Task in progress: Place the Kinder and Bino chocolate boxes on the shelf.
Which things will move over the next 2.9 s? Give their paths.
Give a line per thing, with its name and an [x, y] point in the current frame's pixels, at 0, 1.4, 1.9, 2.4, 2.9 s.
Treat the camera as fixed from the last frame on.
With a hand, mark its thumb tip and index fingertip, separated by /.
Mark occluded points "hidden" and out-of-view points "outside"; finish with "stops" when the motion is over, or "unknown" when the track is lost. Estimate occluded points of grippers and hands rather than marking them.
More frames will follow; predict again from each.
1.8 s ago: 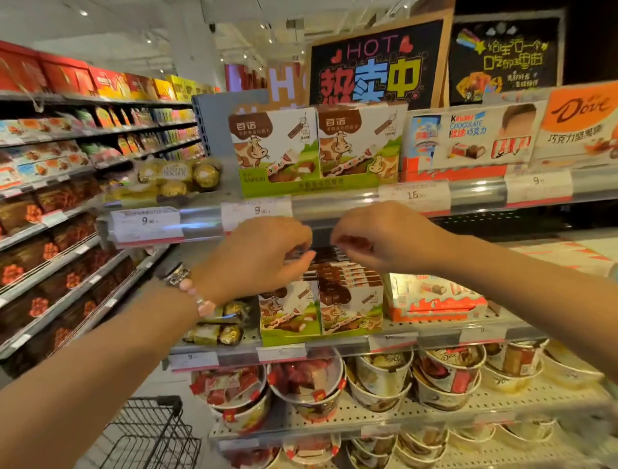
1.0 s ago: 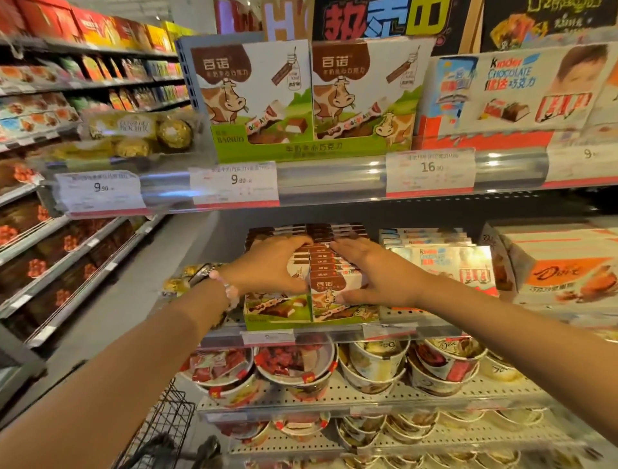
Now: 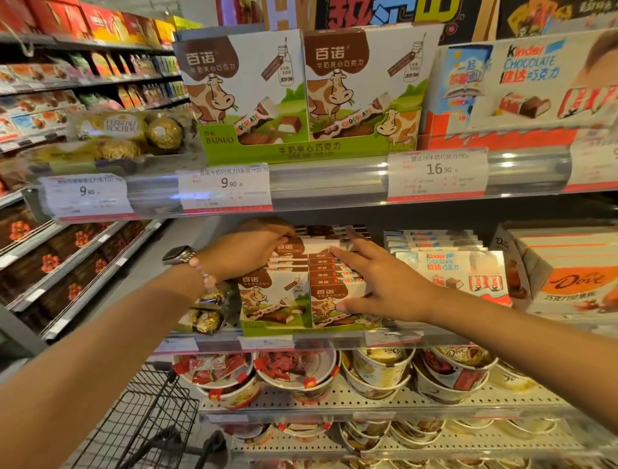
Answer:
left hand: [285, 235]/[297, 234] [287, 298]/[295, 261] [296, 288]/[282, 223] [278, 252]/[273, 254] [273, 251]/[252, 220]
right hand: [333, 304]/[328, 242] [334, 293]/[324, 220] [332, 289]/[321, 223] [338, 247]/[343, 233] [354, 243]/[356, 228]

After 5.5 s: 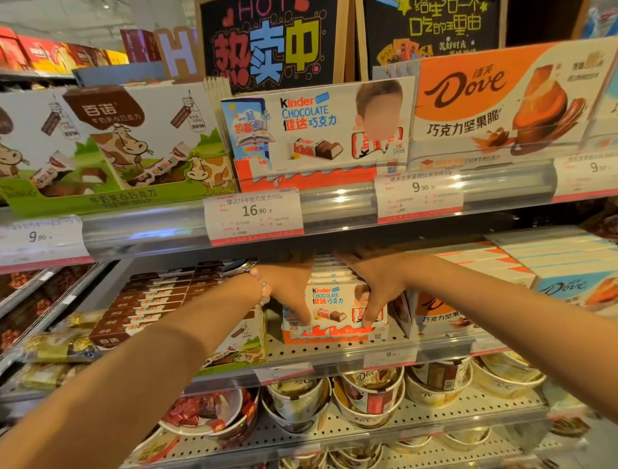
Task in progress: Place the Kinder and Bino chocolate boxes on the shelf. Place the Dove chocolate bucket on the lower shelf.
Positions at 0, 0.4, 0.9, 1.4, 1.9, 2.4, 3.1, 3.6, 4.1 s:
tray of Kinder chocolate boxes: [334, 305] [335, 307] [336, 307] [335, 309] [332, 310] [332, 307] [330, 307] [352, 302] [352, 302]
left hand: [306, 328]/[326, 301] [309, 319]/[328, 293] [319, 324]/[335, 296] [308, 320]/[312, 285] [310, 322]/[310, 294] [313, 314]/[310, 285] [316, 316]/[311, 287] [274, 357]/[276, 334] outside
right hand: [360, 323]/[330, 261] [367, 314]/[337, 254] [369, 319]/[335, 270] [371, 317]/[348, 277] [369, 318]/[345, 282] [367, 314]/[346, 279] [367, 317]/[346, 284] [300, 355]/[281, 335] [218, 451]/[229, 438]

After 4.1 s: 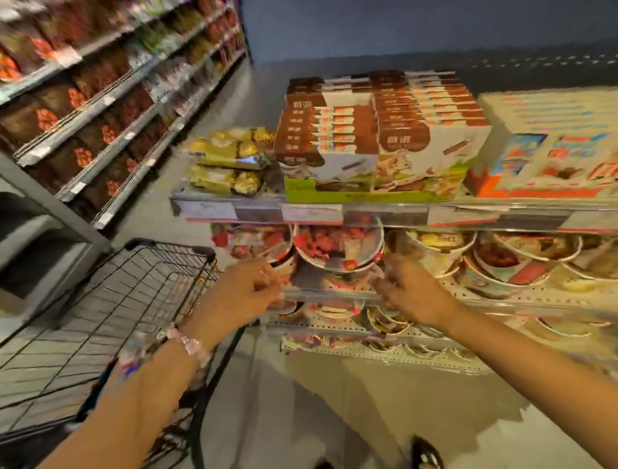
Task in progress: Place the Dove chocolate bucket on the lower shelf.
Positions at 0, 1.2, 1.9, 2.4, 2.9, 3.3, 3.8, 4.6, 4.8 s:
left hand: [283, 282]/[280, 281] [225, 230]/[215, 242] [279, 274]/[232, 233] [276, 263]/[232, 236] [279, 261]/[232, 231] [278, 260]/[237, 235] [277, 259]/[234, 237] [273, 273]/[238, 246] [291, 294]/[264, 273]
right hand: [368, 278]/[374, 272] [363, 229]/[363, 244] [325, 266]/[368, 228] [320, 259]/[369, 232] [337, 266]/[375, 227] [324, 260]/[364, 230] [317, 261]/[364, 229] [341, 267]/[375, 235] [378, 284]/[401, 254]

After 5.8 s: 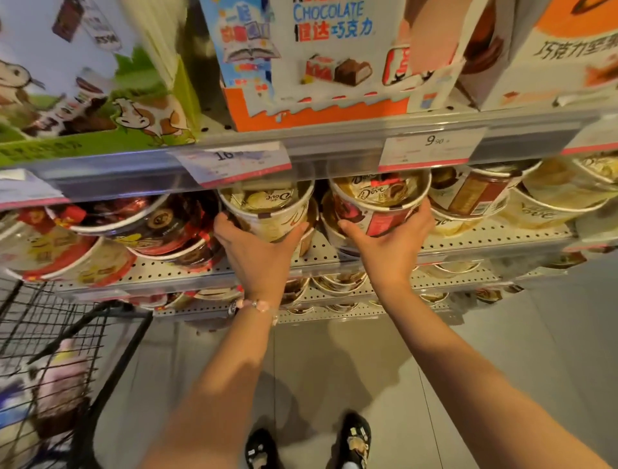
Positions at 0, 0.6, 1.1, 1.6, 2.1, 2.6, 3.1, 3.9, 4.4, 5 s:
cream Dove chocolate tub: [267, 208] [266, 211] [260, 207] [263, 207] [262, 209] [263, 209] [263, 206] [258, 204] [251, 208] [251, 208]
pink and brown Dove chocolate tub: [380, 201] [382, 199] [377, 200] [380, 200] [379, 198] [380, 198] [377, 196] [374, 196] [364, 197] [364, 197]
white and brown Dove chocolate tub: [478, 189] [478, 189] [478, 189] [478, 189] [478, 189] [478, 189] [478, 189] [478, 189] [478, 189] [468, 179]
left hand: [309, 224]/[231, 209] [277, 239]/[233, 197] [300, 223]/[222, 201] [285, 236]/[233, 198] [298, 226]/[228, 205] [303, 233]/[221, 204] [295, 228]/[232, 205] [288, 234]/[228, 222] [473, 230]/[459, 213] [515, 184]/[419, 175]
right hand: [338, 223]/[414, 189] [371, 231]/[404, 193] [343, 222]/[411, 190] [365, 232]/[409, 184] [354, 227]/[410, 181] [353, 227]/[427, 178] [340, 217]/[422, 183] [359, 231]/[422, 180] [544, 224]/[575, 198] [545, 182]/outside

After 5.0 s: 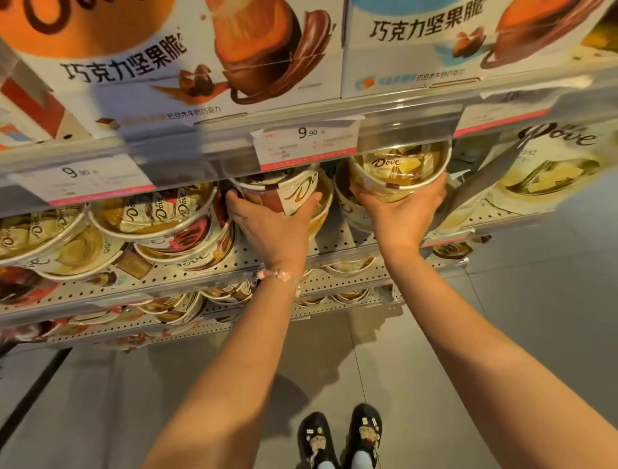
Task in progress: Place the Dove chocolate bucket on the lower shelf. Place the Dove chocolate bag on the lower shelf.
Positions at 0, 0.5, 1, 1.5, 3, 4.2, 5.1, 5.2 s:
white and brown Dove chocolate tub: [277, 190] [284, 194] [289, 190] [281, 193] [279, 194] [277, 190] [257, 194] [257, 194]
white and yellow Dove chocolate tub: [399, 170] [397, 174] [399, 173] [398, 173] [399, 177] [390, 175] [368, 171] [368, 171]
left hand: [321, 192]/[229, 188] [298, 210]/[243, 181] [317, 207]/[240, 187] [304, 216]/[236, 196] [329, 212]/[245, 200] [323, 204]/[245, 200] [489, 222]/[458, 187] [488, 220]/[473, 189]
right hand: [351, 188]/[432, 159] [374, 195]/[420, 167] [364, 183]/[436, 164] [386, 196]/[433, 163] [354, 201]/[429, 175] [355, 197]/[430, 173] [583, 204]/outside [581, 191]/outside

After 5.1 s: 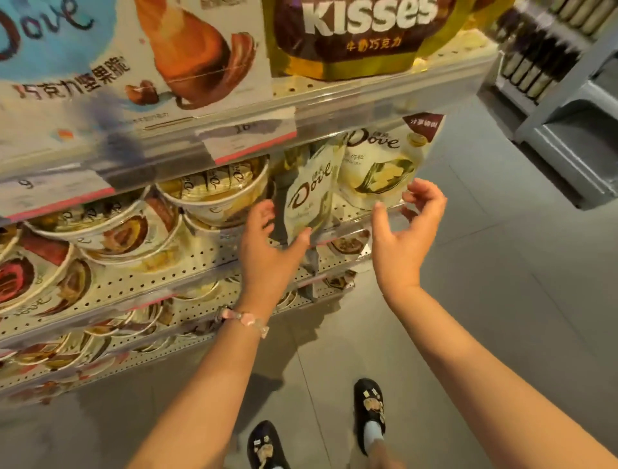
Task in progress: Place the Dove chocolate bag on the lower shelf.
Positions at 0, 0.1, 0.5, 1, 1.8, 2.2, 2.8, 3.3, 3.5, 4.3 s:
white and yellow Dove bag: [311, 191] [310, 193] [302, 185] [310, 184] [305, 182] [300, 168] [306, 181] hidden hidden hidden
white and yellow Dove bag: [384, 162] [384, 162] [391, 160] [393, 160] [395, 156] [393, 145] [383, 167] hidden hidden hidden
white and brown Dove bag: hidden hidden hidden [326, 252] [326, 252] [326, 252] [326, 252] [313, 239] [304, 237] [301, 240]
white and brown Dove bag: [348, 244] [348, 244] [348, 244] [348, 244] [348, 244] [348, 244] [348, 244] [351, 228] stops
left hand: [312, 227]/[281, 199] [322, 224]/[298, 199] [316, 199]/[294, 185] [311, 203]/[294, 193] [323, 215]/[290, 203] [321, 215]/[289, 201] [328, 255]/[308, 256] [328, 255]/[314, 251] [317, 257]/[304, 248] [323, 257]/[294, 253]
right hand: [378, 202]/[407, 185] [387, 189]/[429, 170] [382, 170]/[404, 149] [393, 167]/[394, 154] [373, 194]/[397, 161] [375, 193]/[403, 151] [374, 238]/[388, 226] [340, 250]/[361, 231] [347, 246]/[358, 232] [343, 248]/[369, 218]

